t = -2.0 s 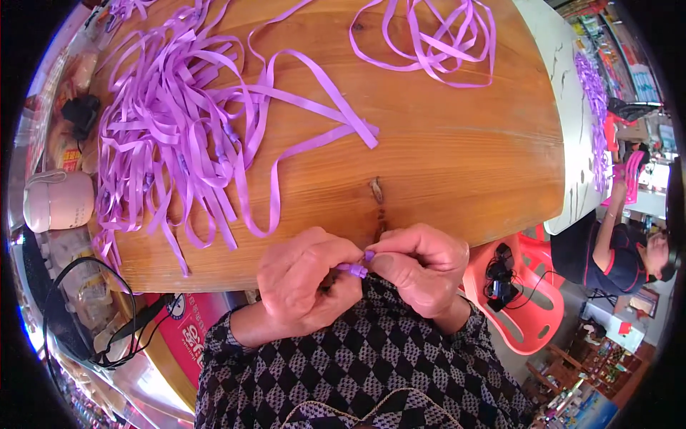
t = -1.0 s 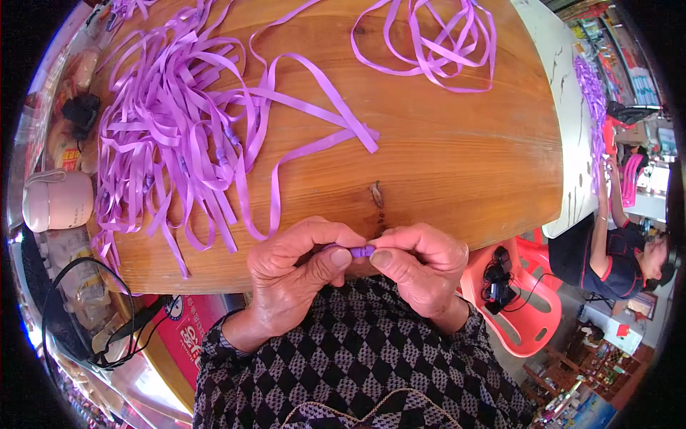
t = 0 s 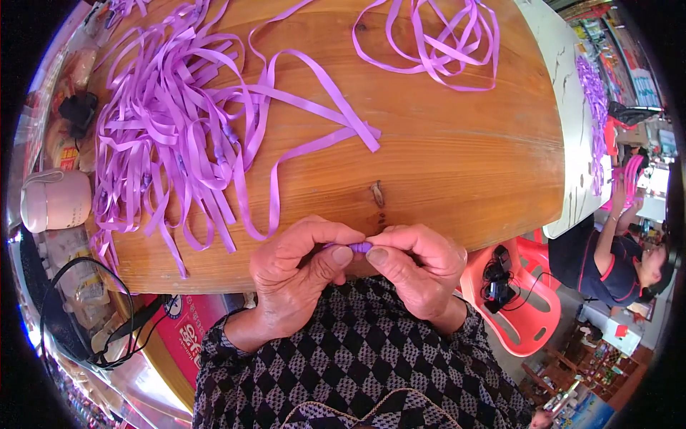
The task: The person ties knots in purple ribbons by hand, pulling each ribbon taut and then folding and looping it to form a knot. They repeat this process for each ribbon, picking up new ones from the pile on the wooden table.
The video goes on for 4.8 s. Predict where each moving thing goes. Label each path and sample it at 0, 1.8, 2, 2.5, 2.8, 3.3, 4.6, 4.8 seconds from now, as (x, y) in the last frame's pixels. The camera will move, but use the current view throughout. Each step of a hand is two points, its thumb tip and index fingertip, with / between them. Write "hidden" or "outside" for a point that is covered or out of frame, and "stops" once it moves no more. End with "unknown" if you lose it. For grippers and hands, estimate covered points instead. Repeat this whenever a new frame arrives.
purple ribbon: (360, 248) (361, 255) (362, 253) (361, 248) (361, 248) (357, 256) (357, 264) (361, 268)
left hand: (350, 252)/(352, 233) (352, 260)/(349, 246) (357, 256)/(353, 240) (350, 255)/(348, 233) (346, 254)/(349, 234) (355, 270)/(355, 244) (351, 265)/(353, 257) (354, 266)/(358, 260)
right hand: (373, 253)/(376, 245) (372, 259)/(375, 248) (372, 259)/(372, 250) (371, 251)/(371, 245) (367, 255)/(369, 246) (369, 255)/(373, 244) (359, 272)/(374, 259) (363, 273)/(374, 261)

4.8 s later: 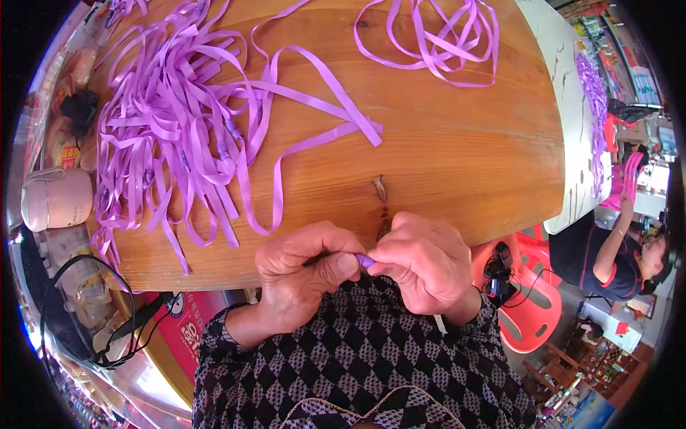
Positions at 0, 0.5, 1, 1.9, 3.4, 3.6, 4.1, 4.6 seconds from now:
purple ribbon: (366, 261) (358, 248) (366, 254) (360, 243) (403, 7) (361, 90) stops
purple ribbon: (330, 80) (330, 80) (330, 80) (330, 80) (330, 80) (344, 103) (387, 212) (315, 229)
left hand: (358, 260)/(362, 254) (345, 247)/(350, 239) (359, 254)/(359, 247) (346, 231)/(345, 251) (253, 207)/(246, 185) (274, 201)/(269, 178) (363, 216)/(365, 150) (294, 231)/(296, 224)
right hand: (367, 267)/(378, 254) (362, 255)/(374, 242) (372, 253)/(381, 245) (371, 246)/(371, 236) (406, 13)/outside (332, 51)/(336, 44) (382, 197)/(378, 197) (377, 203)/(364, 161)

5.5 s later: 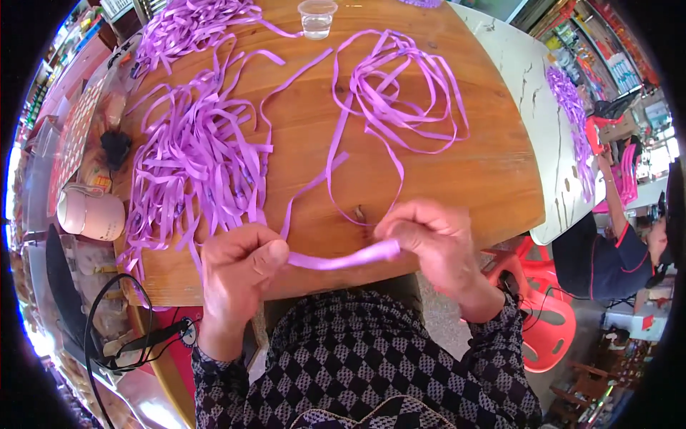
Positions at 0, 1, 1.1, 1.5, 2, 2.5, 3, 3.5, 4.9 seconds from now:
purple ribbon: (338, 262) (310, 247) (317, 264) (320, 284) (323, 276) (332, 278) (332, 263) (337, 270) (354, 258)
left hand: (281, 242)/(284, 250) (307, 270)/(312, 242) (314, 281)/(313, 251) (328, 294)/(325, 281) (319, 281)/(321, 257) (329, 282)/(327, 273) (327, 260)/(329, 259) (311, 252)/(315, 235) (350, 264)/(352, 253)
right hand: (384, 233)/(377, 234) (343, 285)/(336, 275) (350, 287)/(340, 275) (339, 280)/(337, 270) (334, 266)/(330, 259) (341, 272)/(342, 246) (344, 267)/(347, 254) (357, 266)/(363, 257) (374, 249)/(378, 242)

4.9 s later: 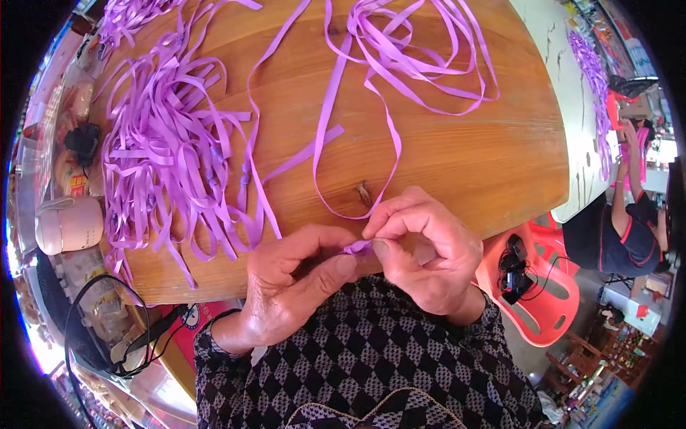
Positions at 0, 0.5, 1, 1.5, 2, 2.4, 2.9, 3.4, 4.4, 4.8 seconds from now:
purple ribbon: (357, 248) (364, 252) (365, 249) (365, 258) (351, 270) (358, 265) (362, 265) (364, 262) (363, 274) (359, 268)
left hand: (353, 262)/(355, 245) (358, 256)/(363, 243) (356, 255)/(364, 242) (357, 265)/(364, 260) (348, 271)/(346, 236) (351, 263)/(353, 258) (358, 264)/(358, 258) (358, 261)/(360, 253) (354, 276)/(354, 271) (350, 268)/(352, 264)
right hand: (382, 241)/(388, 236) (384, 250)/(385, 242) (378, 262)/(383, 238) (365, 270)/(371, 247) (361, 283)/(367, 264) (362, 282)/(360, 252) (358, 280)/(356, 248) (364, 276)/(368, 249) (371, 277)/(381, 265) (369, 274)/(373, 264)

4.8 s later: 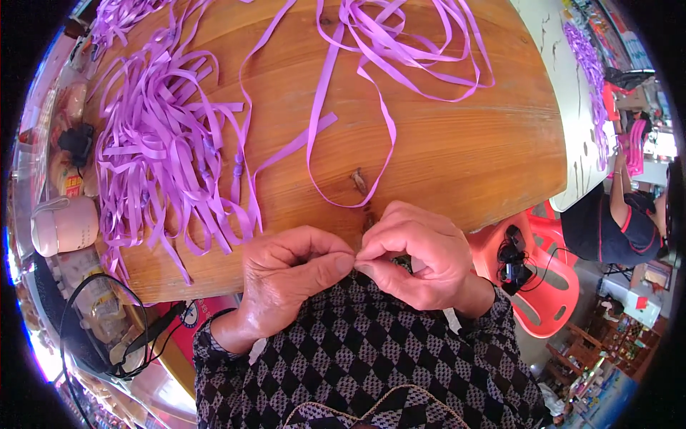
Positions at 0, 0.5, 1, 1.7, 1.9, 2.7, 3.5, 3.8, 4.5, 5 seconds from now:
purple ribbon: (318, 99) (318, 99) (442, 73) outside outside outside outside stops
purple ribbon: (355, 257) (314, 254) (293, 244) (309, 225) (301, 222) (316, 214) (292, 283) (184, 301) (238, 127) (302, 178)
small bunch of looped purple ribbons: (411, 40) (411, 40) (411, 40) outside outside (456, 7) stops
left hand: (345, 257)/(347, 253) (298, 253)/(299, 249) (277, 246)/(277, 243) (295, 232)/(294, 229) (288, 231)/(288, 228) (295, 223)/(296, 221) (276, 288)/(274, 277) (146, 322)/(166, 295) (84, 205)/(85, 198) (347, 186)/(336, 159)
right hand: (365, 263)/(368, 252) (374, 214)/(367, 191) (478, 75)/(481, 76) unknown

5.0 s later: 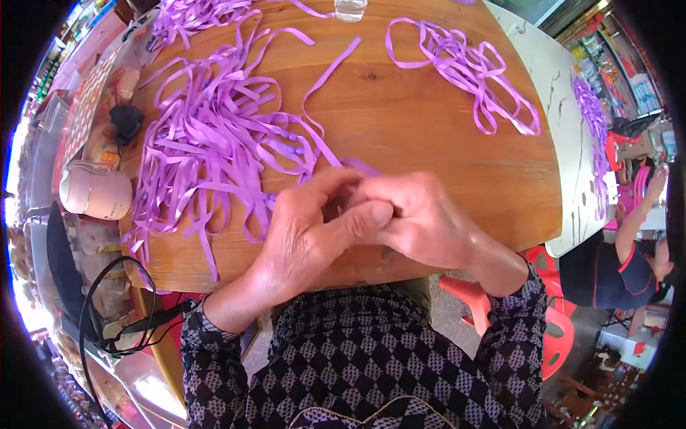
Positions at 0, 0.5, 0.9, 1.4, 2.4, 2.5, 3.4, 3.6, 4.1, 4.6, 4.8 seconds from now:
purple ribbon: (348, 198) (350, 196) (358, 241) (356, 243) (368, 234) (369, 233) (375, 236) (373, 250) (361, 268) (367, 263) (372, 261)
left hand: (385, 207)/(375, 189) (356, 221)/(364, 190) (367, 256)/(368, 242) (365, 247)/(357, 229) (360, 236)/(367, 235) (361, 235)/(368, 234) (360, 245)/(362, 216) (331, 236)/(320, 187) (305, 233)/(287, 203) (350, 273)/(367, 230) (357, 271)/(368, 227)
right hand: (357, 222)/(353, 210) (381, 244)/(384, 230) (375, 238)/(385, 228) (373, 231)/(375, 230) (383, 248)/(391, 236) (380, 251)/(388, 237) (387, 241)/(400, 235) (390, 257)/(397, 250) (388, 285)/(393, 278) (389, 262)/(395, 261) (395, 261)/(402, 257)

